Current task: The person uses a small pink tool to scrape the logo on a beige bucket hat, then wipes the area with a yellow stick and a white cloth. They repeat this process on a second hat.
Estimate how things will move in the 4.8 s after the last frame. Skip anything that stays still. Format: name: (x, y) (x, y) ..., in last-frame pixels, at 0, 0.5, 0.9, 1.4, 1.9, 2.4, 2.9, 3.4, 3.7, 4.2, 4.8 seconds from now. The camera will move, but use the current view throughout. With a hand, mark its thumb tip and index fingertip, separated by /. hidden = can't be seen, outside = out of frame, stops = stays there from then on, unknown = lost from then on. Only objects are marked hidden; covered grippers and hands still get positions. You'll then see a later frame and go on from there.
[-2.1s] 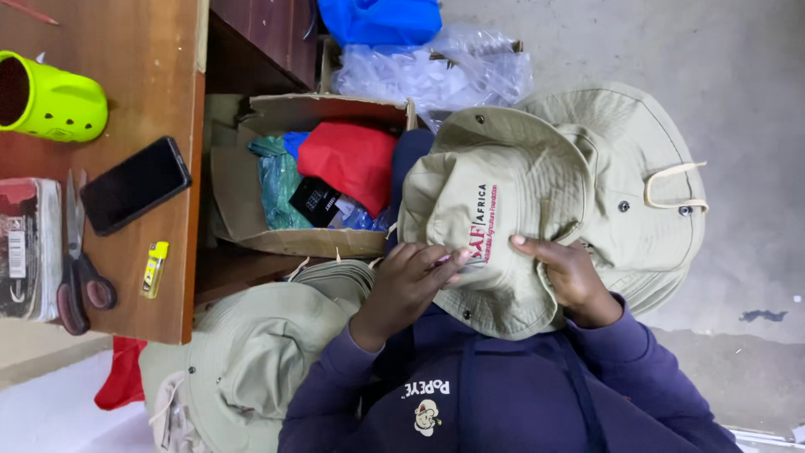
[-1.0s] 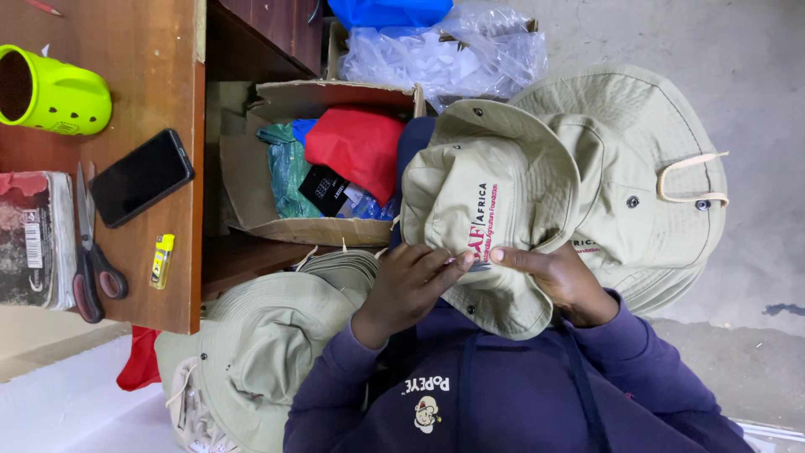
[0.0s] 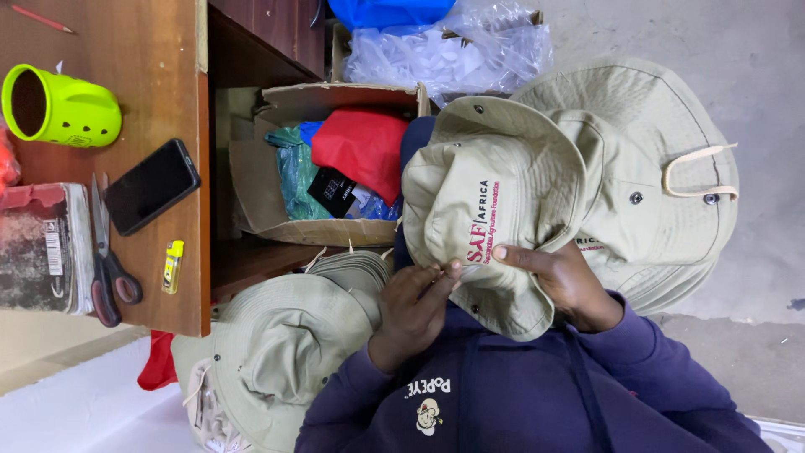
small pink tool with metal blades: (448, 272) (455, 273) (454, 270) (455, 269) (461, 262) (461, 254) (464, 252) (463, 253) (459, 264) (461, 260) (449, 257)
left hand: (455, 281)/(463, 267) (460, 280)/(464, 265) (462, 278)/(466, 260) (458, 280)/(460, 255) (459, 274)/(470, 260) (465, 264)/(472, 240) (461, 262)/(476, 244) (457, 264)/(471, 239) (459, 275)/(467, 255) (453, 272)/(477, 255) (449, 266)/(458, 261)
right hand: (489, 256)/(485, 223) (485, 256)/(483, 220) (486, 255)/(484, 220) (487, 257)/(481, 229) (495, 259)/(484, 239) (500, 265)/(493, 241) (497, 266)/(494, 239) (498, 264)/(499, 234) (514, 270)/(511, 239) (508, 269)/(502, 241) (511, 261)/(501, 241)

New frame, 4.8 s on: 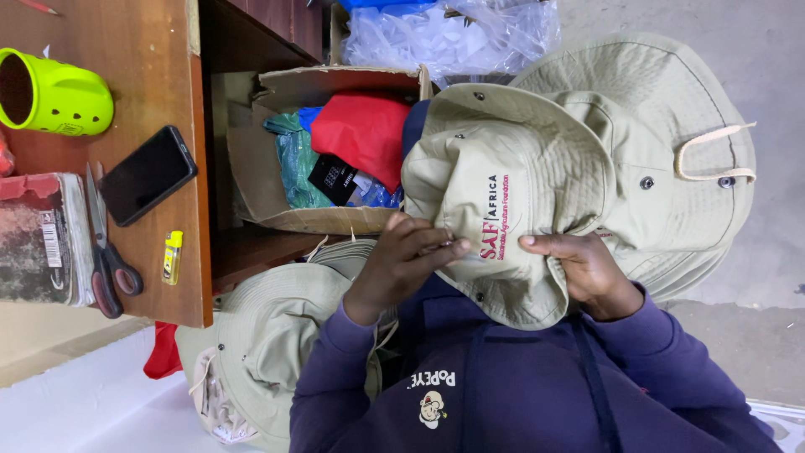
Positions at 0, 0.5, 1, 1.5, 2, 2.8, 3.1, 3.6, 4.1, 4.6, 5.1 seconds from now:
left hand: (454, 254)/(464, 249) (452, 250)/(469, 238) (452, 250)/(473, 237) (459, 255)/(473, 239) (462, 254)/(473, 236) (457, 260)/(462, 236) (455, 255)/(464, 233) (456, 256)/(471, 241) (453, 253)/(465, 237) (454, 246)/(460, 231) (456, 263)/(457, 242)
right hand: (518, 248)/(507, 228) (514, 250)/(503, 221) (519, 251)/(510, 221) (517, 253)/(507, 226) (517, 251)/(507, 226) (552, 264)/(539, 238) (550, 264)/(535, 235) (544, 266)/(529, 234) (549, 270)/(535, 237) (542, 266)/(527, 234) (559, 263)/(544, 238)

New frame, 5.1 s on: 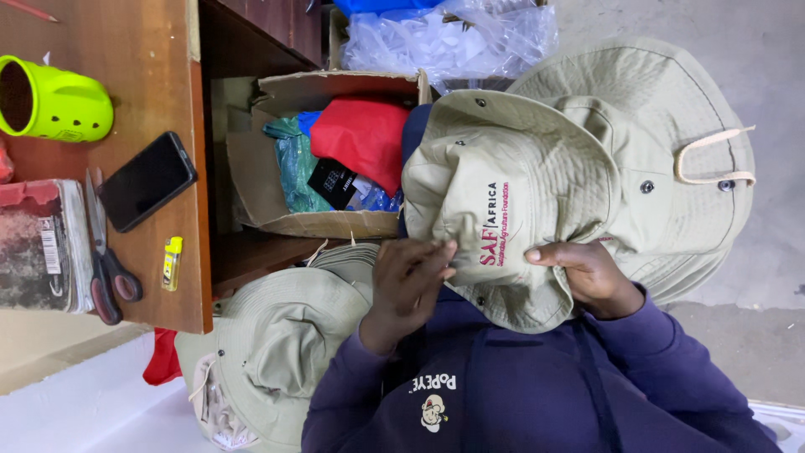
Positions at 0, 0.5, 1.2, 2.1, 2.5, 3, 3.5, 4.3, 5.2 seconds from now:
small pink tool with metal blades: (445, 249) (443, 263) stops
left hand: (455, 268)/(456, 247) (449, 277)/(448, 260) (449, 271)/(450, 250) (444, 273)/(444, 259) (450, 273)/(451, 258) (449, 275)/(450, 258) (452, 274)/(455, 259) (455, 276)/(456, 262) (450, 282)/(448, 260)
right hand: (559, 266)/(543, 240) (559, 252)/(538, 245) (559, 253)/(535, 241) (565, 250)/(542, 242) (556, 255)/(530, 248) (566, 253)/(543, 246) stops

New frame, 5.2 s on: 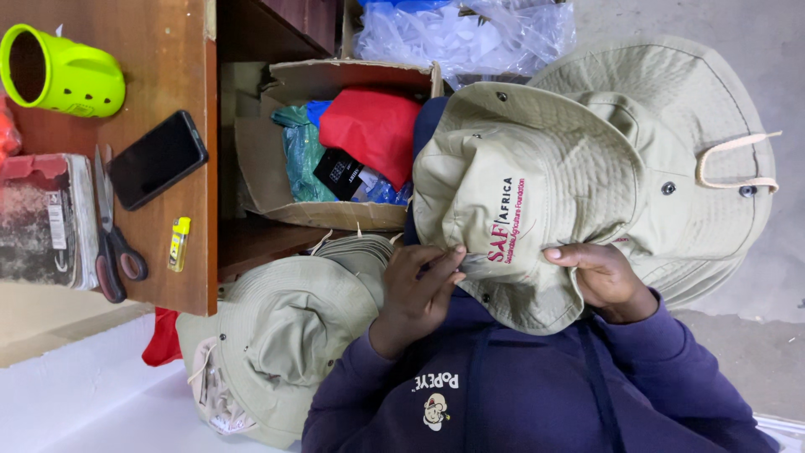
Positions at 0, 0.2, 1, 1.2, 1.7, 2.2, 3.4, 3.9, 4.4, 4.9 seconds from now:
small pink tool with metal blades: (458, 259) (457, 260) (455, 248) (457, 234) (466, 236) (468, 249) (469, 240) (470, 242) (473, 237) (477, 241)
left hand: (463, 274)/(463, 252) (461, 273)/(464, 251) (457, 262)/(461, 236) (460, 246)/(463, 225) (463, 241)/(475, 225) (479, 260)/(482, 233) (474, 253)/(490, 230) (471, 250)/(488, 225) (474, 251)/(492, 228) (478, 257)/(494, 244)
right hand: (574, 253)/(550, 245) (575, 255)/(551, 246) (581, 266)/(558, 252) (581, 267)/(559, 248) (581, 265)/(558, 240) (577, 268)/(558, 242) (561, 274)/(549, 242) stops

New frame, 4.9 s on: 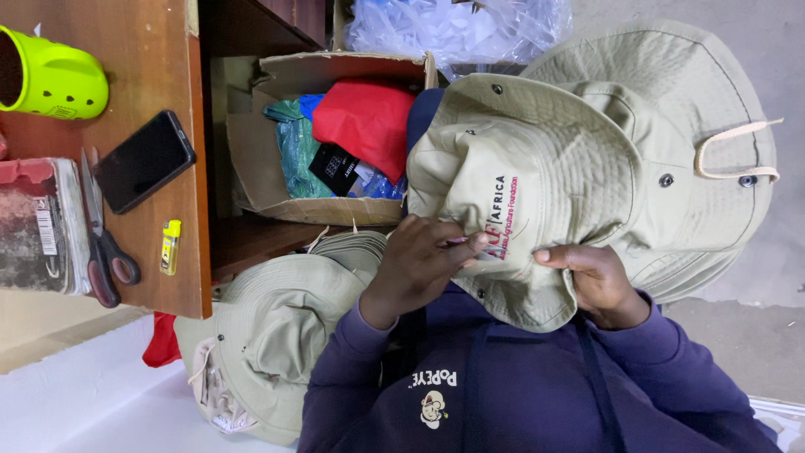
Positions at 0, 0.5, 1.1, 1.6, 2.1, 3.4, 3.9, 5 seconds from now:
small pink tool with metal blades: (468, 240) (462, 239) (480, 310) (459, 251) (460, 248) (462, 250) (463, 247) (462, 238)
left hand: (470, 256)/(485, 242) (461, 252)/(480, 236) (478, 321)/(506, 305) (462, 262)/(479, 241) (467, 263)/(480, 234) (473, 263)/(480, 236) (468, 262)/(478, 231) (466, 252)/(476, 230)
right hand: (561, 265)/(547, 237) (562, 266)/(547, 238) (558, 264)/(545, 234) (560, 265)/(547, 235) (556, 271)/(545, 241) (530, 279)/(528, 244) (514, 275)/(513, 239) (521, 281)/(520, 248)

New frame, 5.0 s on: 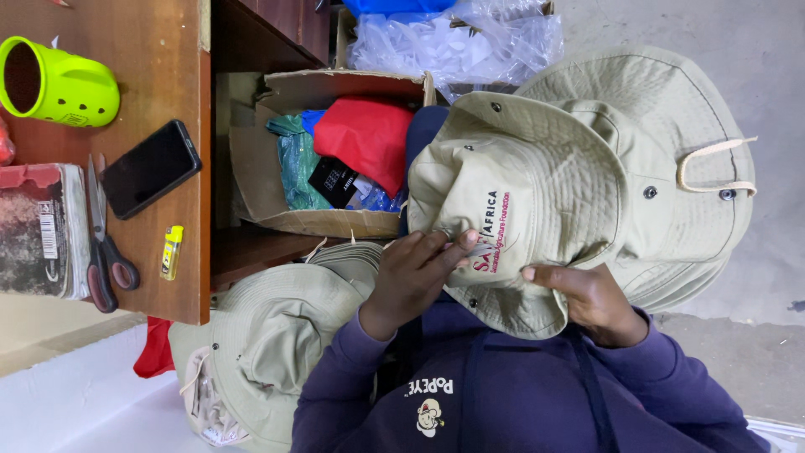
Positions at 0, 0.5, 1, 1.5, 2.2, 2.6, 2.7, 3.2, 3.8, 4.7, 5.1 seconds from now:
left hand: (466, 258)/(476, 235) (460, 256)/(479, 235) (456, 263)/(480, 242) (444, 244)/(464, 220) (456, 248)/(467, 226) (453, 247)/(464, 226) (451, 246)/(465, 228) (463, 249)/(474, 232) (452, 242)/(469, 225) (454, 254)/(469, 225) (454, 252)/(471, 223)
right hand: (519, 288)/(518, 256) (526, 288)/(525, 261) (540, 294)/(535, 264) (550, 285)/(534, 235) (549, 289)/(528, 244) (547, 277)/(524, 230) (547, 277)/(524, 229) (548, 282)/(526, 243) (531, 286)/(525, 233) (529, 284)/(522, 233) (518, 284)/(509, 247)

